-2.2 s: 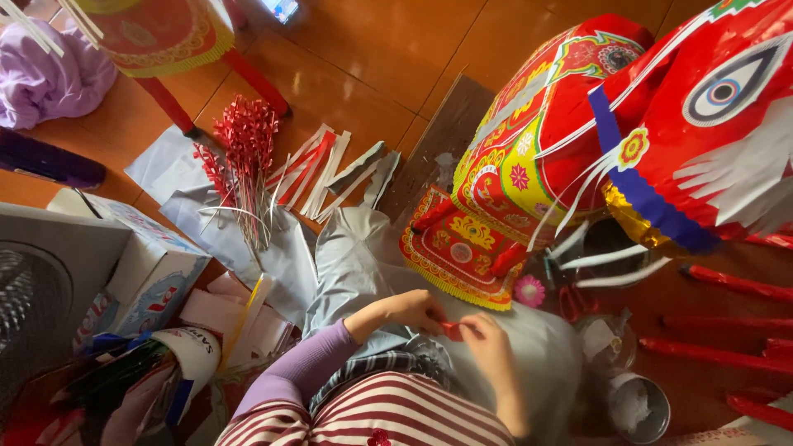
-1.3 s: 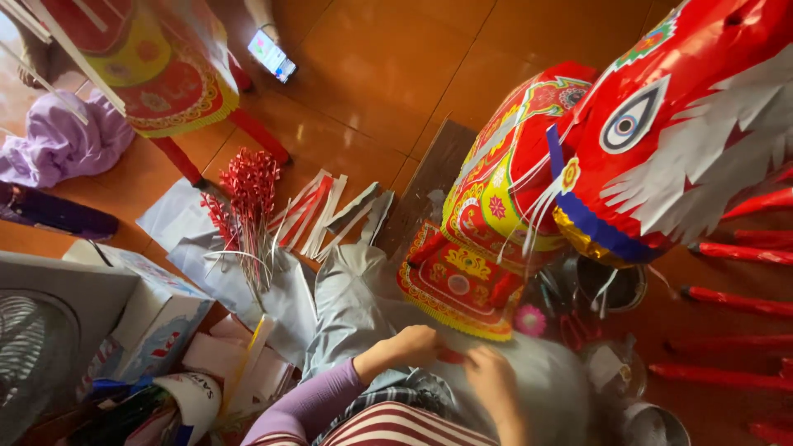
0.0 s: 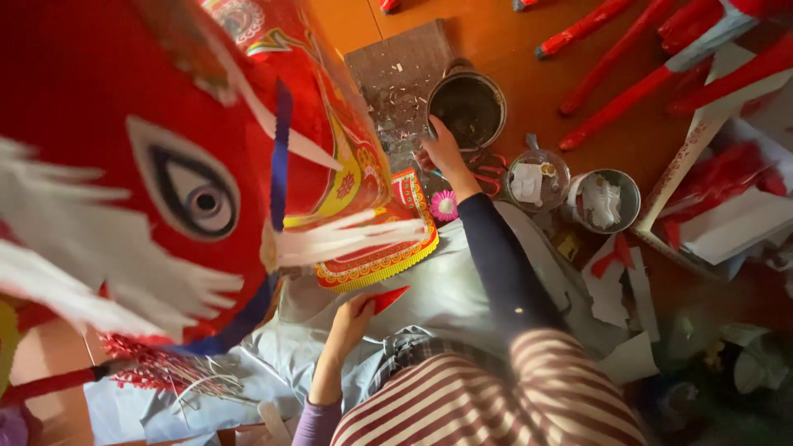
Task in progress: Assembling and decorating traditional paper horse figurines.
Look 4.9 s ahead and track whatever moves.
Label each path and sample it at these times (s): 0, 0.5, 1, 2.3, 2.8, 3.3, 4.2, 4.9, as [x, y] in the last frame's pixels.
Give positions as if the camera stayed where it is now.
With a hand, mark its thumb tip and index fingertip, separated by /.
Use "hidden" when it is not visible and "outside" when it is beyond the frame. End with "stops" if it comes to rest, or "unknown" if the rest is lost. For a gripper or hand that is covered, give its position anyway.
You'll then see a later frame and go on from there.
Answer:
red paper cone ear: [387, 299] [381, 300] [363, 320] [397, 283] [400, 287] [393, 282] [366, 278] [368, 261]
small gold foil cutout: hidden hidden hidden hidden hidden [578, 238] [379, 272] [378, 252]
left hand: [371, 304]/[377, 296] [367, 305]/[371, 298] [366, 318]/[377, 316] [385, 288]/[395, 290] [386, 291]/[398, 295] [380, 290]/[392, 289] [352, 280]/[379, 280] [376, 279]/[364, 259]
right hand: [424, 142]/[428, 117] [419, 196]/[418, 185] [373, 336]/[358, 335] [584, 237]/[585, 233] [565, 249]/[564, 251] [582, 251]/[579, 235] [394, 273]/[382, 255] [382, 262]/[384, 256]

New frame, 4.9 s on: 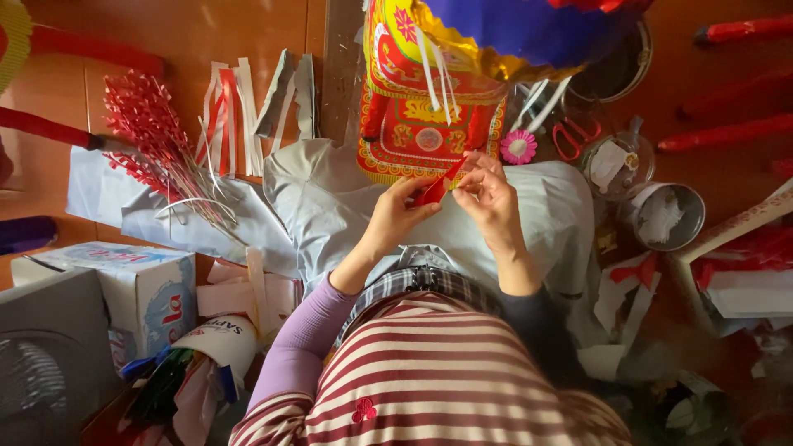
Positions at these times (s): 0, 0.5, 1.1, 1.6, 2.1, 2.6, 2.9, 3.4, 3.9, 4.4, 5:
red paper cone ear: [440, 186] [437, 188] [442, 186] [447, 185] [441, 187] [437, 188] [439, 188] [427, 190] [390, 157] [409, 149] [429, 153]
red paper cone ear: [624, 273] [624, 273] [624, 273] [624, 273] [624, 273] [624, 273] [624, 273] [624, 273] [624, 273] [638, 285] [450, 181]
left hand: [438, 207]/[433, 180] [440, 207]/[433, 178] [441, 193]/[438, 184] [439, 194]/[438, 189] [436, 194]/[434, 192] [436, 193]/[434, 191] [437, 194]/[435, 191] [429, 200]/[442, 191] [402, 170]/[410, 150] [431, 195]/[433, 179] [456, 196]/[463, 199]
right hand: [455, 193]/[460, 188] [450, 193]/[455, 187] [449, 185]/[467, 159] [452, 186]/[466, 156] [455, 180]/[465, 150] [448, 182]/[461, 154] [448, 183]/[462, 154] [459, 185]/[472, 154] [610, 235]/[608, 235] [639, 284]/[658, 287] [478, 222]/[487, 207]

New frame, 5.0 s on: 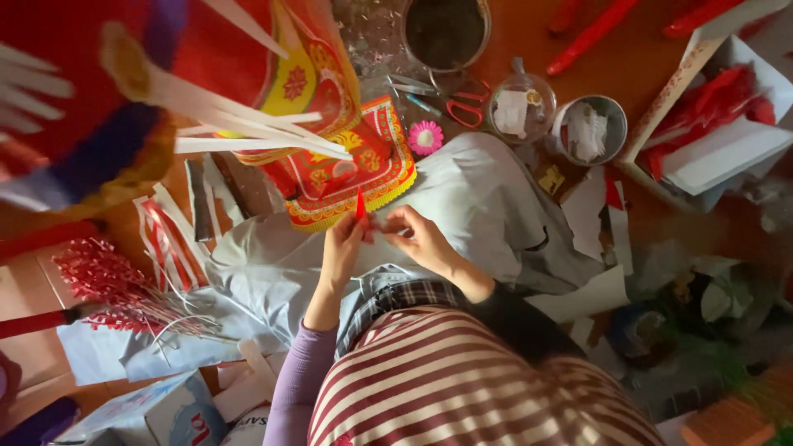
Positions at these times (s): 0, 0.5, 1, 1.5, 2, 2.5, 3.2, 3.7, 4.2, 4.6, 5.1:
red paper cone ear: [362, 211] [370, 238] [374, 240] [379, 241] [374, 240] [332, 243] [344, 241] [357, 236] [350, 248] [351, 258] [351, 257]
left hand: [365, 223]/[374, 223] [367, 245]/[369, 245] [370, 248]/[372, 244] [376, 252]/[376, 243] [363, 250]/[366, 241] [322, 256]/[324, 246] [334, 252]/[334, 245] [347, 246]/[348, 240] [354, 251]/[363, 248] [352, 254]/[363, 258] [348, 254]/[360, 260]
right hand: [387, 238]/[389, 221] [377, 236]/[377, 226] [380, 236]/[376, 225] [388, 228]/[384, 224] [400, 174]/[394, 169] [410, 63]/[400, 83] [399, 80]/[397, 72] [369, 247]/[357, 236] [353, 273]/[340, 267] [354, 269]/[345, 268] [362, 264]/[353, 264]

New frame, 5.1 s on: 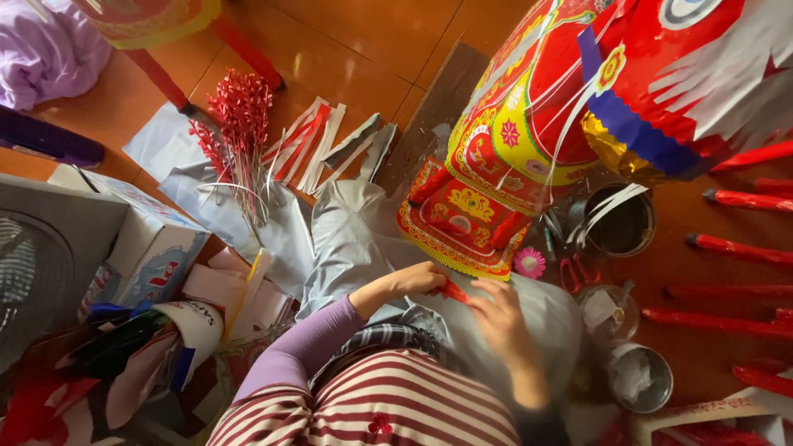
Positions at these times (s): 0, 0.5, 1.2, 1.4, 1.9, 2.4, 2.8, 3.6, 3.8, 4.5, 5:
red paper cone ear: [455, 291] [460, 293] [462, 267] [477, 267] [486, 270] [489, 270] [489, 264] [467, 260] stops
left hand: [444, 284]/[445, 297] [451, 283]/[446, 298] [451, 265]/[453, 270] [466, 270]/[466, 275] [477, 275]/[477, 276] [481, 274]/[479, 275] [480, 269]/[480, 274] [458, 264]/[461, 270] stops
right hand: [472, 309]/[472, 303] [481, 311]/[481, 303] [583, 316]/[586, 318] [644, 359]/[647, 364] [619, 396]/[623, 391] [586, 390]/[588, 388] [610, 398]/[622, 384] [597, 377]/[617, 378] [597, 386]/[615, 389] [601, 394]/[615, 394] [598, 384]/[607, 395]

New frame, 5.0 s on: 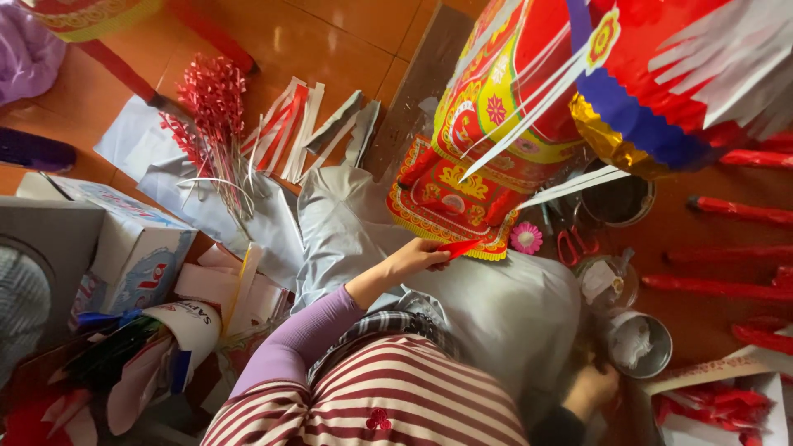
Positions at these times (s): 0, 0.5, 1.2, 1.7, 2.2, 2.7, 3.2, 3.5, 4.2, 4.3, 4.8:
red paper cone ear: [460, 248] [457, 248] [457, 247] [459, 248] [463, 241] [457, 217] [480, 225] [475, 221] [461, 223] stops
small gold foil cutout: hidden hidden hidden hidden hidden [499, 231] [490, 241] [485, 232] [473, 247] [474, 245] [493, 239]
left hand: [448, 253]/[450, 260] [447, 253]/[450, 260] [447, 253]/[450, 259] [448, 256]/[451, 260] [451, 252]/[456, 248] [446, 231]/[458, 225] [467, 237]/[481, 234] [461, 233]/[475, 232] [450, 235]/[462, 233] stops
right hand: [595, 354]/[604, 364] [602, 361]/[606, 364] [584, 344]/[613, 348] [612, 350]/[627, 351] [514, 255]/[525, 237] [504, 235]/[515, 216] [494, 244]/[501, 221] [491, 247]/[496, 225] [496, 250]/[492, 243] [498, 250]/[492, 244] [499, 246]/[509, 242]

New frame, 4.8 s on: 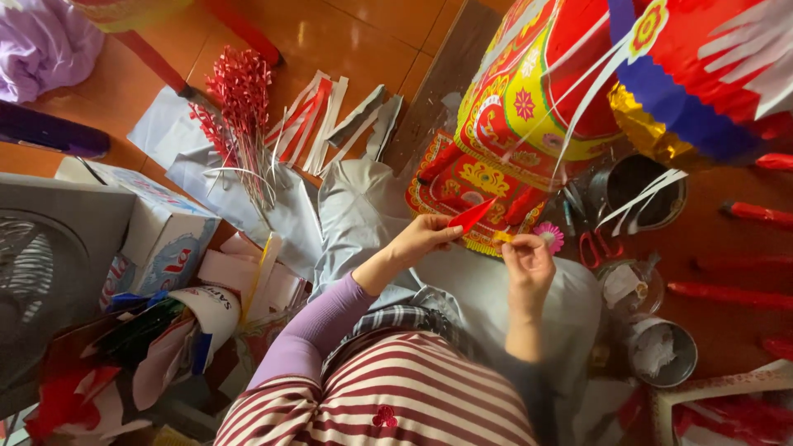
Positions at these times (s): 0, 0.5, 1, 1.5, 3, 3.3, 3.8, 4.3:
red paper cone ear: [471, 217] [479, 215] [481, 226] [482, 234] [479, 233] [481, 233] [478, 220] [472, 217]
left hand: [459, 229]/[468, 230] [468, 231]/[474, 222] [474, 241]/[475, 224] [478, 241]/[478, 226] [469, 236]/[465, 236] [469, 238]/[465, 238] [465, 226]/[470, 233] [464, 219]/[470, 221]
right hand: [507, 245]/[518, 242] [506, 236]/[516, 232] [489, 241]/[508, 224] [488, 235]/[558, 201] [494, 232]/[536, 203] [497, 232]/[536, 203] [503, 227]/[525, 211] [467, 245]/[466, 236]

